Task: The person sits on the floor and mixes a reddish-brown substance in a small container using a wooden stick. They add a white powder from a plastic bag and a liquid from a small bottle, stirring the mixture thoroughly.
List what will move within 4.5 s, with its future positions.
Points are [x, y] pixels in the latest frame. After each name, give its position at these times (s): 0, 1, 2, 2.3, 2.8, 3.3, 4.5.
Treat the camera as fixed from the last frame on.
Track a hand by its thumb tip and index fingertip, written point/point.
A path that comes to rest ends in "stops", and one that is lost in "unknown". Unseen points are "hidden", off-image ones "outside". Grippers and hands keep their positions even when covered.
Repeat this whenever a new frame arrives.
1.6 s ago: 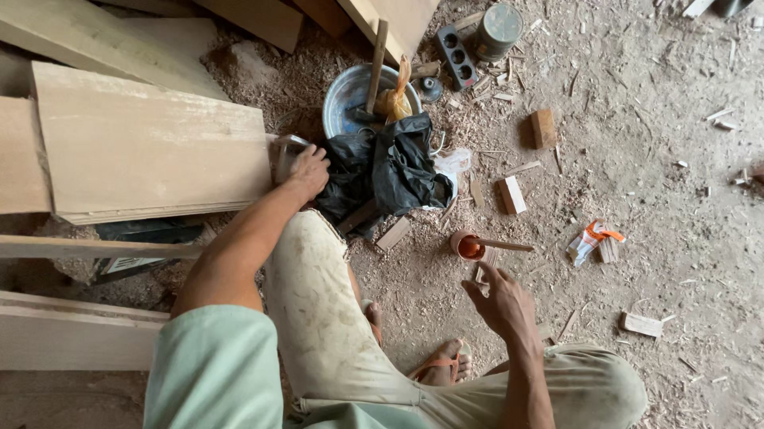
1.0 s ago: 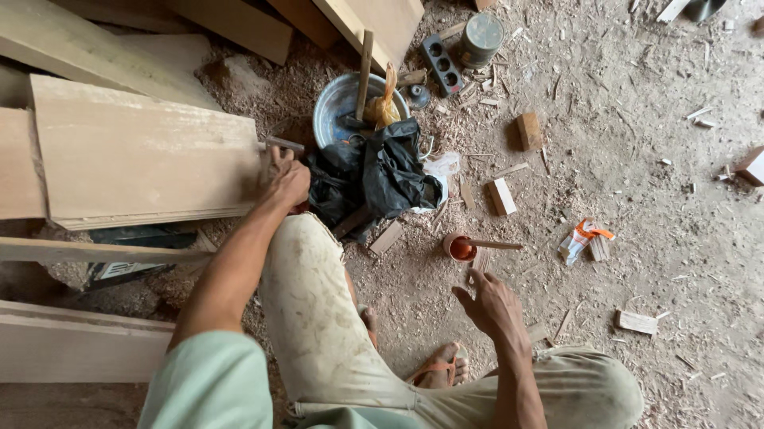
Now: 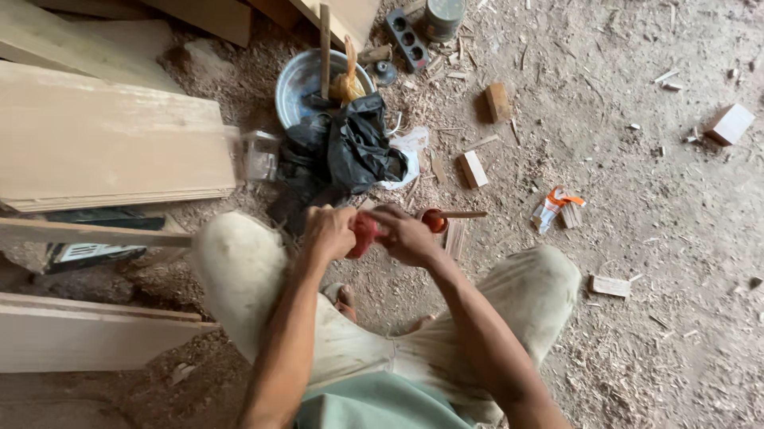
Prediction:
red plastic bag: [363, 234] [381, 246] [388, 240] [374, 245] [348, 249] [354, 248] [343, 245]
wooden stirring stick: [461, 214] [461, 214] [461, 214] [461, 214] [461, 214] [461, 214] [444, 229]
left hand: [345, 230]/[349, 228] [358, 233]/[356, 231] [373, 235]/[364, 235] [350, 229]/[338, 223] [321, 225]/[322, 214] [338, 239]/[342, 239] [339, 232]/[334, 232]
right hand: [373, 237]/[364, 215] [388, 247]/[392, 240] [396, 229]/[395, 231] [402, 231]/[405, 240] [375, 265]/[373, 264] [352, 251]/[351, 250] [423, 224]/[423, 223]

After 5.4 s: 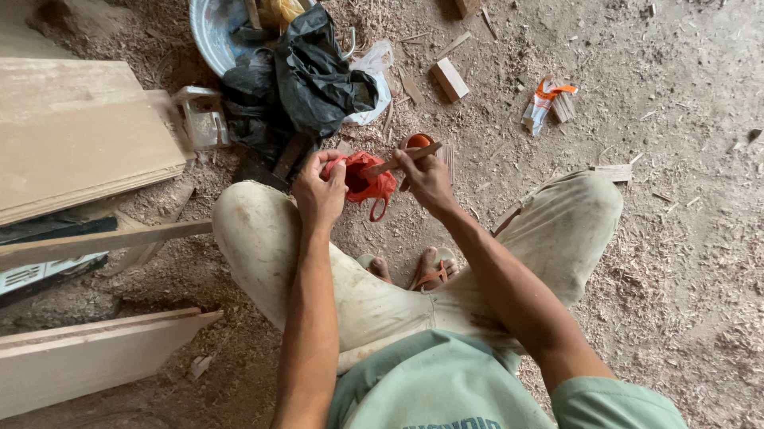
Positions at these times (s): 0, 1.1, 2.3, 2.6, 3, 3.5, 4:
red plastic bag: [365, 179] [352, 175] [352, 175] [389, 185] [371, 186] [374, 188] [350, 182]
wooden stirring stick: [403, 158] [441, 150] [470, 138] [461, 137] [385, 181] [413, 155] [464, 141]
left hand: [339, 162]/[339, 156] [418, 166]/[411, 127] [409, 192]/[392, 126] [370, 189]/[365, 166] [345, 178]/[342, 174] [351, 179]/[346, 153] [417, 169]/[414, 132]
right hand: [400, 154]/[395, 158] [439, 151]/[433, 150] [475, 132]/[465, 135] [459, 129]/[454, 140] [372, 182]/[368, 177] [414, 147]/[407, 162] [457, 140]/[447, 141]

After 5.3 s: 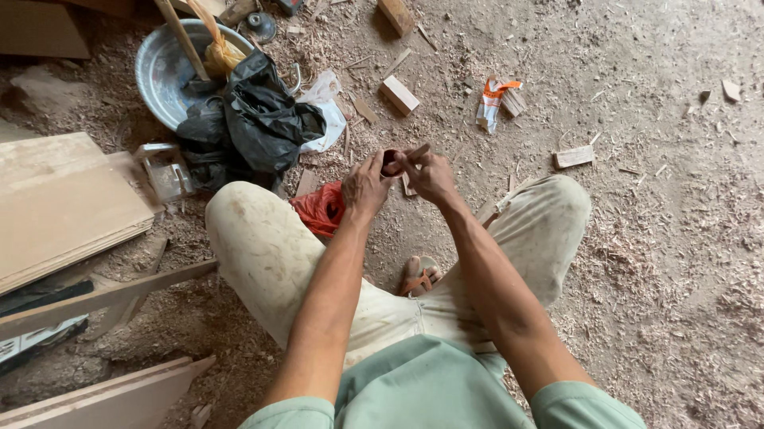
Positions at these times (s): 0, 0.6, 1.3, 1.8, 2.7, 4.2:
red plastic bag: [320, 209] [320, 209] [330, 197] [327, 188] [335, 182] [317, 219]
wooden stirring stick: [409, 157] [410, 150] [400, 134] stops
small cup of reddish-brown mixture: [392, 163] [388, 163] [373, 151] stops
left hand: [392, 183]/[377, 150] [384, 182]/[364, 145] [314, 200]/[313, 195] [296, 172]/[310, 169] [317, 170]/[319, 154] [327, 214]/[328, 202]
right hand: [400, 157]/[398, 160] [402, 156]/[409, 157] [339, 195]/[337, 194] [339, 150]/[336, 163] [330, 162]/[328, 167] [318, 220]/[307, 215]

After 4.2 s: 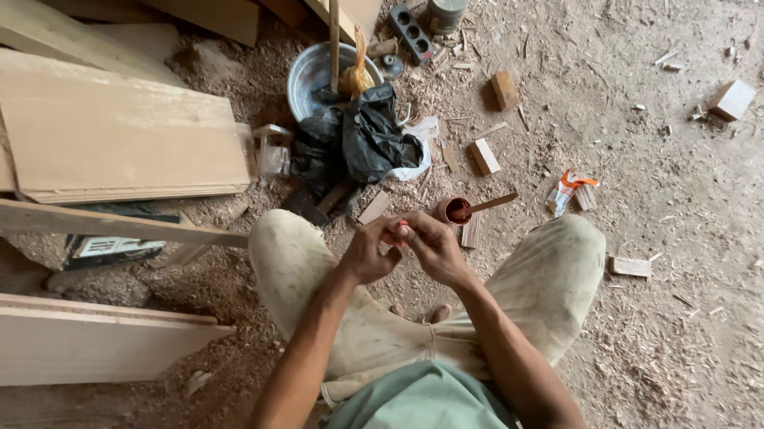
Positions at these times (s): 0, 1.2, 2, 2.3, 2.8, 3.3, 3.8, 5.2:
red plastic bag: [398, 232] [318, 67] stops
yellow plastic bag: [356, 77] [359, 40] [356, 47] [398, 166] [394, 203] [377, 205] [375, 198] [390, 203]
left hand: [403, 233]/[407, 224] [370, 45]/[358, 32] [356, 21]/[350, 16] [394, 141]/[394, 150] [373, 183]/[373, 189] [358, 175]/[356, 179] [367, 181]/[370, 186] [369, 192]/[363, 199]
right hand: [402, 232]/[391, 226] [510, 270]/[520, 258] [512, 281]/[515, 274] [443, 220]/[439, 210] [411, 198]/[412, 199] [402, 208]/[395, 205] [381, 197]/[385, 192] [400, 184]/[391, 190]

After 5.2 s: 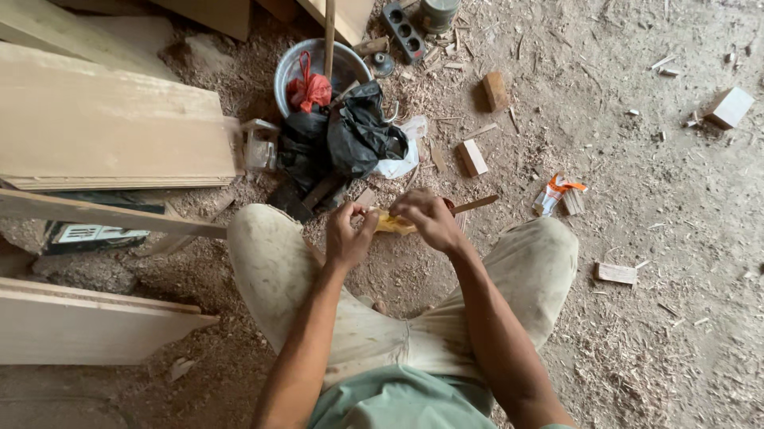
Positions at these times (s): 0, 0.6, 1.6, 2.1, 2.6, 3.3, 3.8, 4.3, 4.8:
yellow plastic bag: [392, 223] [391, 219] [404, 233] [402, 237] [398, 238] [413, 242] [418, 242] stops
wooden stirring stick: [473, 205] [473, 205] [450, 213] [446, 251] [414, 259] [415, 269] [418, 271] [413, 267] [424, 270]
left hand: [372, 212]/[365, 218] [371, 218]/[369, 223] [371, 218]/[367, 213] [373, 235]/[368, 222] [367, 240]/[369, 236] [380, 247]/[382, 235] [383, 244]/[385, 234] [380, 242]/[382, 233] [383, 235]/[387, 214]
right hand: [402, 206]/[392, 211] [386, 257]/[398, 213] [447, 203]/[448, 213] [452, 238]/[445, 243] [409, 247]/[408, 244] [419, 261]/[411, 262] [419, 262]/[415, 260] [417, 258]/[407, 262] [434, 263]/[425, 264]

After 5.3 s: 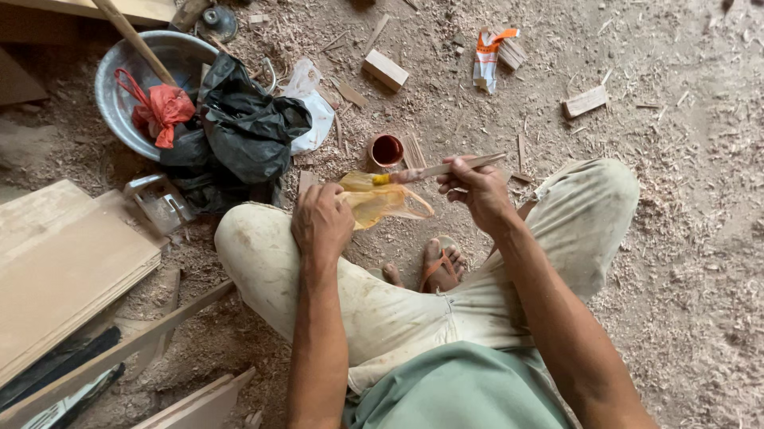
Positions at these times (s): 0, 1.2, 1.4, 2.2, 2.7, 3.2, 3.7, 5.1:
yellow plastic bag: [372, 200] [367, 199] [368, 200] [369, 205] [369, 205] [369, 205] [369, 205] [337, 220]
wooden stirring stick: [439, 169] [401, 150] [401, 148] [405, 144] [394, 148] [392, 224] [396, 255] [379, 203]
small cup of reddish-brown mixture: [387, 151] [387, 151] [387, 151] [387, 151] [378, 146] [353, 221] [294, 329] [300, 310]
left hand: [340, 201]/[339, 190] [346, 215]/[341, 202] [346, 213]/[339, 200] [366, 174]/[363, 160] [387, 157]/[375, 133] [364, 233]/[338, 194] [338, 325]/[288, 307] [331, 311]/[283, 286]
right hand: [458, 163]/[445, 164] [396, 150]/[393, 152] [399, 147]/[395, 148] [399, 145]/[397, 145] [390, 148]/[387, 145] [375, 225]/[370, 217] [399, 253]/[389, 254] [368, 207]/[363, 211]

